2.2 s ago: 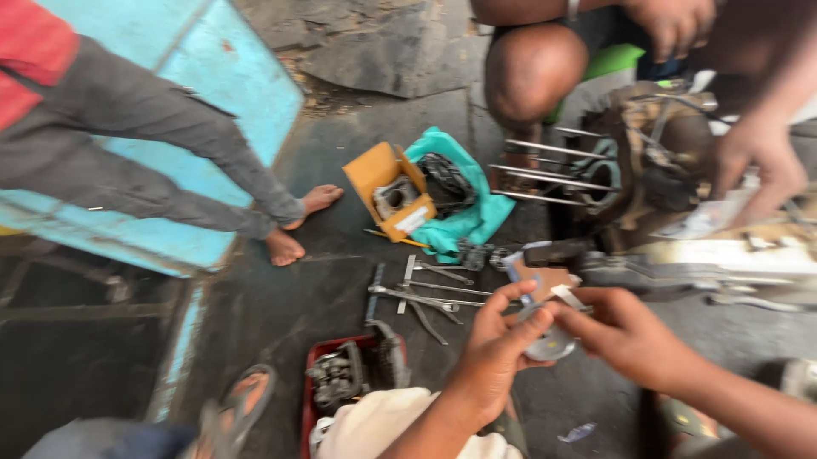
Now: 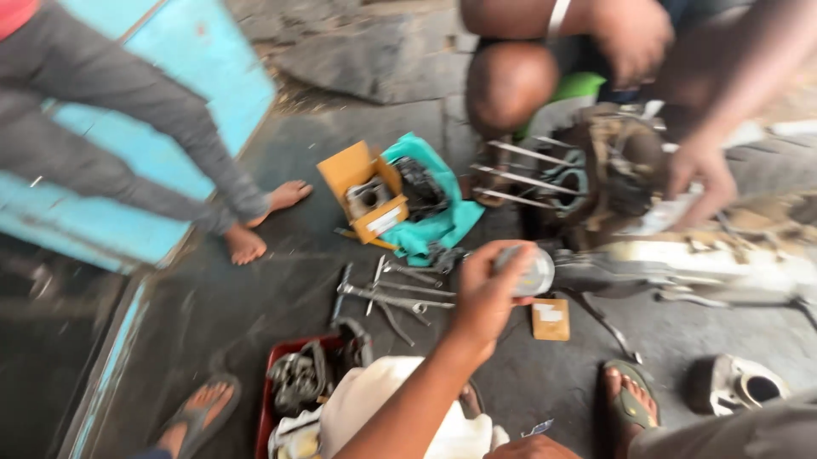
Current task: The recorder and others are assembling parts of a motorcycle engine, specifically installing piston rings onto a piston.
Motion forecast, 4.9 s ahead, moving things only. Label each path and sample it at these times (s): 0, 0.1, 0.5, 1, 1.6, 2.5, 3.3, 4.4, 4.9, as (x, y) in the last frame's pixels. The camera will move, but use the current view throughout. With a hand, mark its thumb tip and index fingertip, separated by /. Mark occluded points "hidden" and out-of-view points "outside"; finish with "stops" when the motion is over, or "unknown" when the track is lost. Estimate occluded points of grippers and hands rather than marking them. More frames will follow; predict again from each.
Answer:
silver piston: (527, 270) (520, 275) (522, 290) (531, 326) (526, 329) (502, 318) (501, 313) (498, 321) (500, 321)
clear plastic bag: (664, 213) (664, 213) (664, 213) (640, 214) (585, 280) (561, 261) (563, 254) (543, 266) (539, 272)
yellow-handled blade tool: hidden hidden hidden hidden (638, 231) (633, 220) (641, 220) (601, 229) (615, 234)
left hand: (530, 253)/(538, 255) (523, 252)/(533, 256) (513, 251)/(532, 272) (541, 285)/(539, 307) (545, 288)/(550, 282) (517, 272)/(525, 278) stops

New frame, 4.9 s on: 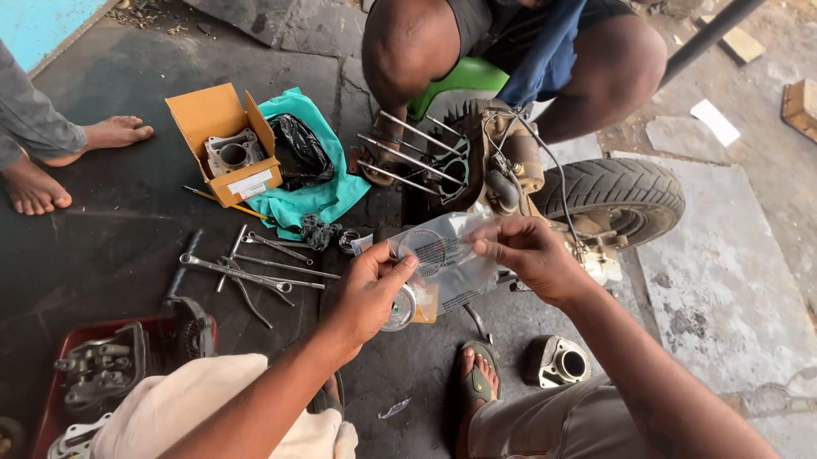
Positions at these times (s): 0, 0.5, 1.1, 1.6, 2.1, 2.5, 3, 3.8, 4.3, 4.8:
silver piston: (397, 307) (405, 308) (407, 322) (409, 335) (301, 379) outside outside outside outside outside
clear plastic bag: (444, 259) (457, 260) (394, 344) (399, 353) stops
yellow-handled blade tool: (511, 226) (530, 236) stops
dark piston ring: hidden hidden hidden (467, 291) (378, 352) (305, 402) (312, 414) (305, 437) outside outside
left hand: (415, 259)/(426, 261) (415, 255)/(424, 273) (392, 310)/(372, 301) (446, 290)/(450, 279) (312, 329)/(334, 312) outside/(297, 453) outside/(328, 448) outside outside/(278, 458) outside/(271, 417)
right hand: (481, 246)/(471, 242) (473, 261)/(473, 246) (527, 219)/(521, 225) (488, 273)/(479, 276) (450, 327)/(436, 332) (322, 394)/(321, 391) (337, 402)/(328, 367) (348, 458)/(328, 447) outside (350, 447)/(343, 417)

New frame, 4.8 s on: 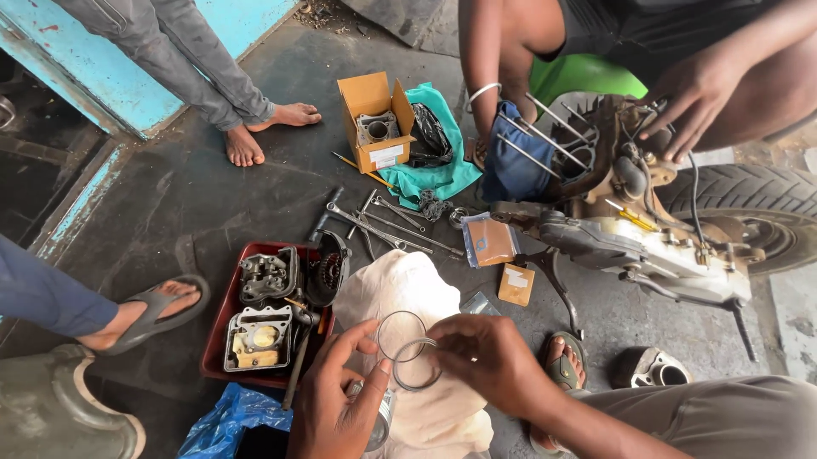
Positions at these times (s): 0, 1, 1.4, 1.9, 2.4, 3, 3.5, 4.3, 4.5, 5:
silver piston: (374, 418) (353, 437) (359, 440) (364, 428) (374, 448) (359, 445) (353, 453) (344, 443) (343, 445) outside
dark piston ring: (416, 365) (401, 412) stops
wavy oil expander ring: hidden (435, 381) (431, 395) (427, 396) (397, 400) (396, 403) (387, 398) (405, 404) (401, 402) (435, 433)
left hand: (385, 364)/(373, 319) (391, 417)/(376, 411) (399, 422)/(393, 406) (397, 412)/(387, 409) (372, 404)/(376, 409) (379, 416)/(374, 394) (365, 406)/(369, 399) (386, 417)/(368, 430) (378, 421)/(368, 437) (399, 442)/(397, 452)
right hand: (435, 359)/(430, 336) (448, 370)/(446, 364) (443, 380)/(441, 377) (437, 382)/(434, 376) (445, 377)/(432, 359) (448, 352)/(434, 337) (450, 353)/(440, 337) (432, 364)/(425, 348) (429, 365)/(425, 349) (465, 396)/(465, 385)

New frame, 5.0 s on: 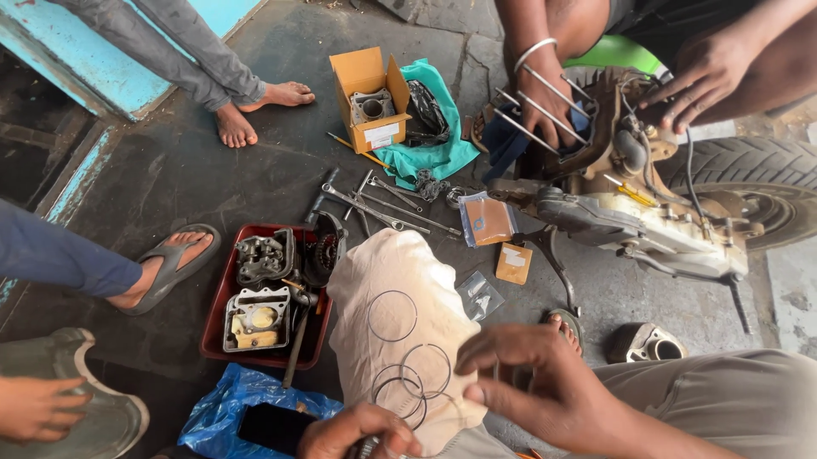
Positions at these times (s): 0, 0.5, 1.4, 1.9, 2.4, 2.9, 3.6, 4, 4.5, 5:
silver piston: (368, 449) (413, 431) hidden hidden hidden (430, 409) (517, 351) (523, 335) (530, 327) (573, 364)
wavy oil expander ring: (437, 418) (468, 409) (489, 418) (493, 414) (503, 407) (512, 385) (521, 330) (539, 322) (544, 323) (557, 318)
left hand: (401, 427)/(399, 437) (450, 424)/(441, 390) (471, 416)/(470, 393) (476, 418)/(477, 395) (472, 413)/(477, 392) (474, 394)/(466, 376) (505, 308)/(515, 303) (517, 304)/(509, 298) (556, 356)/(502, 271) (540, 368)/(516, 270)
right hand: (468, 383)/(467, 371) (519, 408)/(518, 402) (545, 428)/(557, 407) (546, 427)/(552, 402) (555, 415)/(565, 404) (565, 408)/(578, 391) (555, 356)/(557, 345) (556, 355)/(551, 350) (576, 351)/(570, 342) (578, 314)/(578, 298)

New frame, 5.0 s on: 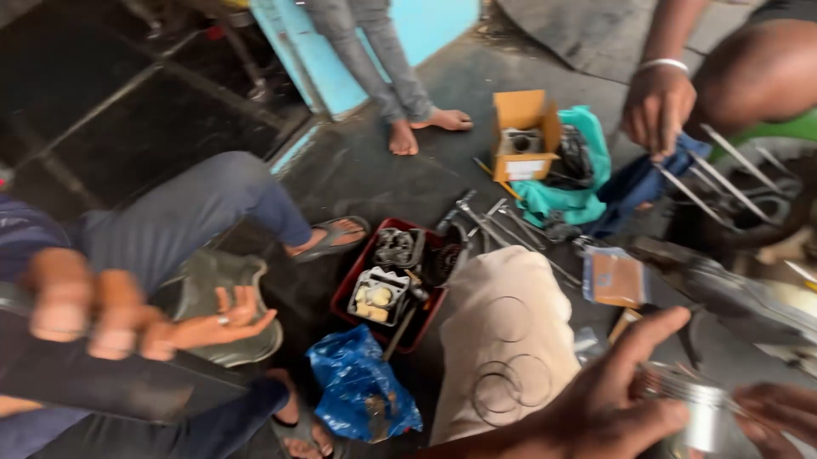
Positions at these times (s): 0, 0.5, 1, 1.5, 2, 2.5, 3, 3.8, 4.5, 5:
silver piston: (689, 414) (678, 410) (666, 382) (675, 389) (675, 388) (685, 389) (726, 391) (743, 399) (748, 396) (750, 397)
wavy oil expander ring: (684, 378) (689, 380) (671, 363) (686, 365) (684, 367) (690, 369) (726, 384) (753, 396) stops
left hand: (652, 403)/(644, 310) (654, 413)/(699, 365) (647, 391)/(678, 345) (652, 394)/(662, 354) (658, 399)/(664, 341) (669, 399)/(687, 342) (694, 382)/(698, 354) (716, 397)/(727, 377) (716, 390)/(731, 370) (721, 390)/(716, 371)
right hand: (701, 392)/(705, 375) (698, 404)/(699, 380) (719, 411)/(717, 385) (734, 416)/(746, 394) (732, 407)/(743, 393) (717, 438)/(755, 403) (738, 421)/(786, 379) (760, 427)/(811, 387) stops

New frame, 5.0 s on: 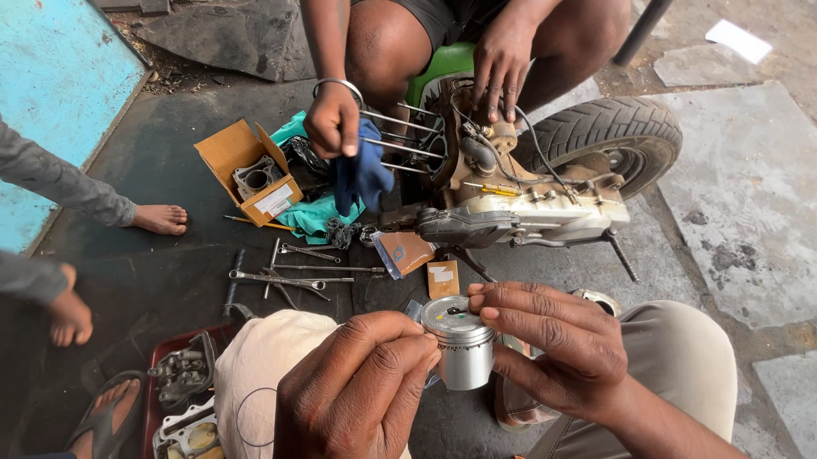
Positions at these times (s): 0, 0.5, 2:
left hand: (435, 358)/(423, 347) (446, 362)/(434, 349) (455, 349)/(423, 309)
right hand: (482, 358)/(487, 308) (485, 355)/(492, 307) (488, 345)/(506, 299)

